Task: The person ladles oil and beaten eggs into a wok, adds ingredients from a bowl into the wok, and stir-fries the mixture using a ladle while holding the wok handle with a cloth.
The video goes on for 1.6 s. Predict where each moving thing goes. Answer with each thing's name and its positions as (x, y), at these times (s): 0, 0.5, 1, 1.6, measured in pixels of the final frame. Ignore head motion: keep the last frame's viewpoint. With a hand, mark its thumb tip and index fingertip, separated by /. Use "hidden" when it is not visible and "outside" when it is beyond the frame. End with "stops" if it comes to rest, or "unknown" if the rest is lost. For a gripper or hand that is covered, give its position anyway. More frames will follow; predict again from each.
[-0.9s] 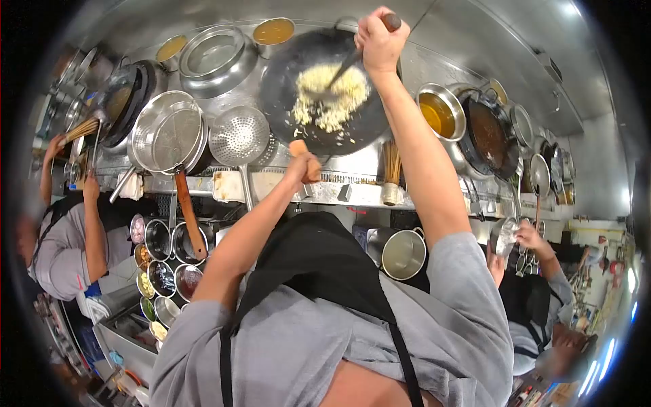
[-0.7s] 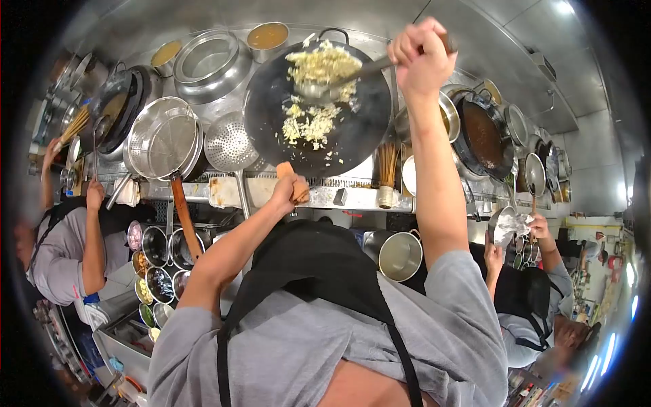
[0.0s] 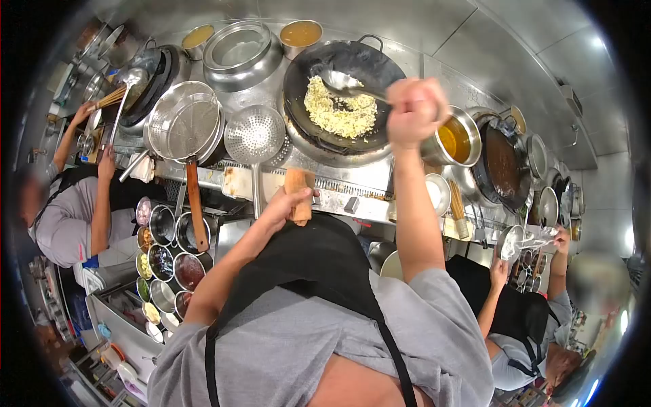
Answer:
black wok with wooden handle: (344, 97) (347, 98) (348, 100) (351, 110)
metal ladle with wooden grip: (364, 91) (358, 103) (383, 110) (384, 91)
orange cloth: (298, 199) (312, 161) (333, 162) (326, 177)
left hand: (310, 188)/(311, 182) (307, 135)/(317, 145) (336, 146)/(339, 150) (331, 158)/(331, 165)
right hand: (420, 90)/(409, 98) (417, 98)/(413, 103) (418, 74)/(418, 83) (405, 31)/(405, 41)

